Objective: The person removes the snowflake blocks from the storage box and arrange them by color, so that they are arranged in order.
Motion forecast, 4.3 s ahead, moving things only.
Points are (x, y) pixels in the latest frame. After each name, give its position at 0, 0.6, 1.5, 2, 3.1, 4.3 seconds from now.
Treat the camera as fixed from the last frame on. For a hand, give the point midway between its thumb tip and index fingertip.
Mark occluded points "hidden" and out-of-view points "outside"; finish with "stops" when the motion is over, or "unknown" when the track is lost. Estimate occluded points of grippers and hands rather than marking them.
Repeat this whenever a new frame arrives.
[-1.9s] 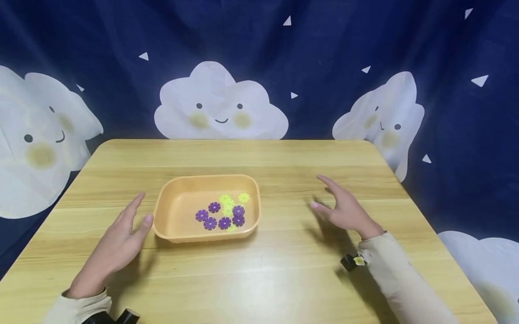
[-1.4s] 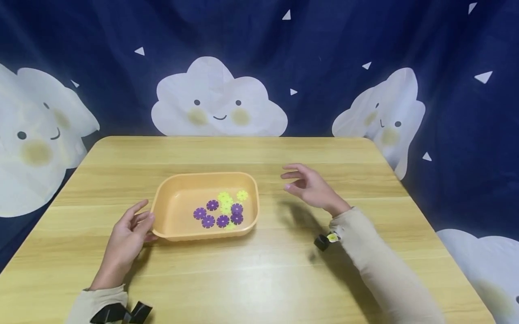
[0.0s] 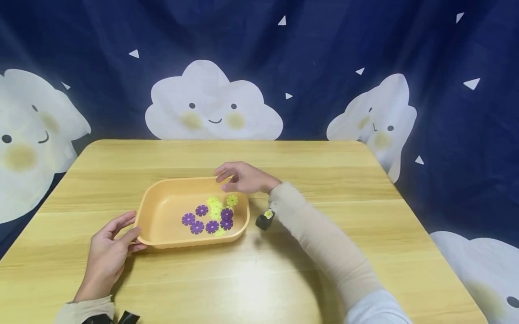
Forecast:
purple snowflake block: (201, 211) (201, 211) (201, 213) (201, 213) (200, 201) (219, 181)
right hand: (215, 183) (202, 201) (197, 215) (199, 217) (194, 205) (217, 182)

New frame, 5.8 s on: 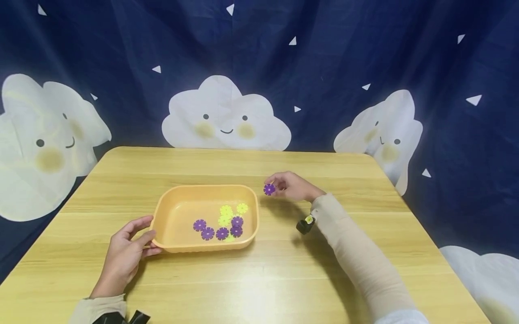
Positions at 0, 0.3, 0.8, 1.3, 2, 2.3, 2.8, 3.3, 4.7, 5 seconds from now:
purple snowflake block: (269, 189) (274, 192) (280, 198) (282, 199) stops
right hand: (268, 191) (273, 196) (280, 201) (280, 203) (280, 204) (279, 203) (271, 194) (261, 189) (215, 193) (203, 199)

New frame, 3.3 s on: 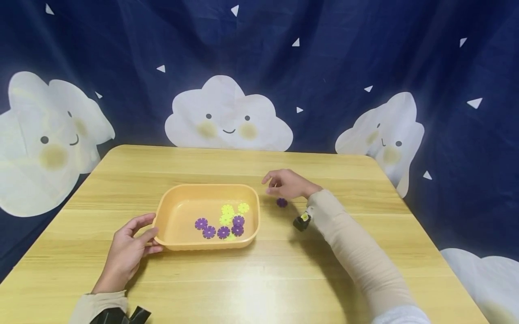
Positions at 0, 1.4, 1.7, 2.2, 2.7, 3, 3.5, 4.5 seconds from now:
purple snowflake block: (201, 224) (201, 224) (201, 224) (201, 224) (205, 219) (207, 217) stops
right hand: (263, 188) (217, 192) (205, 197) (192, 210) (194, 211) (201, 212) (206, 218) (208, 216)

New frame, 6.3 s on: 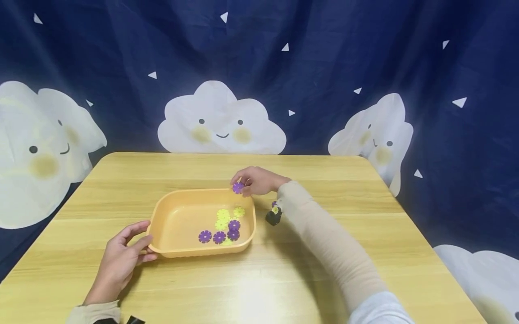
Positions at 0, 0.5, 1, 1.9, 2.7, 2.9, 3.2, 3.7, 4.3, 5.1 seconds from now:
purple snowflake block: (238, 187) (254, 187) (267, 190) (282, 197) (286, 201) stops
right hand: (236, 191) (252, 189) (264, 193) (280, 200) (284, 205) (285, 207) (286, 207) (286, 206) (283, 201) (273, 192)

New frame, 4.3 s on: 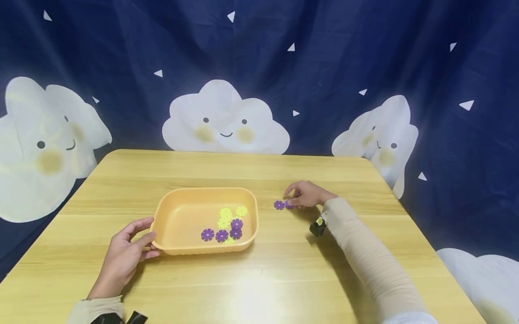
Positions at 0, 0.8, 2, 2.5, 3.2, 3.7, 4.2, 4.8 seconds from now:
purple snowflake block: (208, 235) (208, 235) (208, 235) (208, 235) (208, 235) (206, 234) (204, 218) (204, 217)
right hand: (286, 201) (276, 192) (241, 184) (220, 192) (199, 205) (189, 216) (191, 203) (201, 215)

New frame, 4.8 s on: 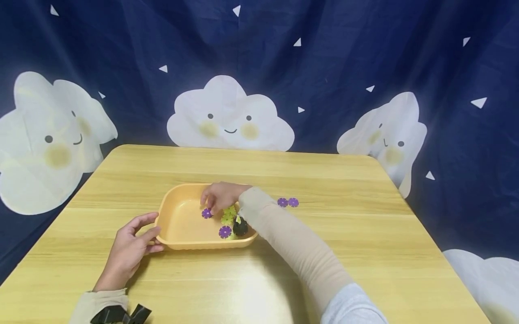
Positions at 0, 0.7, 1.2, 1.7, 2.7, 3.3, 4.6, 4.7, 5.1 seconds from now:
purple snowflake block: (208, 213) (207, 217) (208, 218) (209, 211) (224, 193) (239, 188) (273, 186) (275, 187) (283, 190)
right hand: (204, 211) (205, 220) (206, 221) (208, 215) (222, 196) (237, 191) (271, 188) (273, 189) (281, 192)

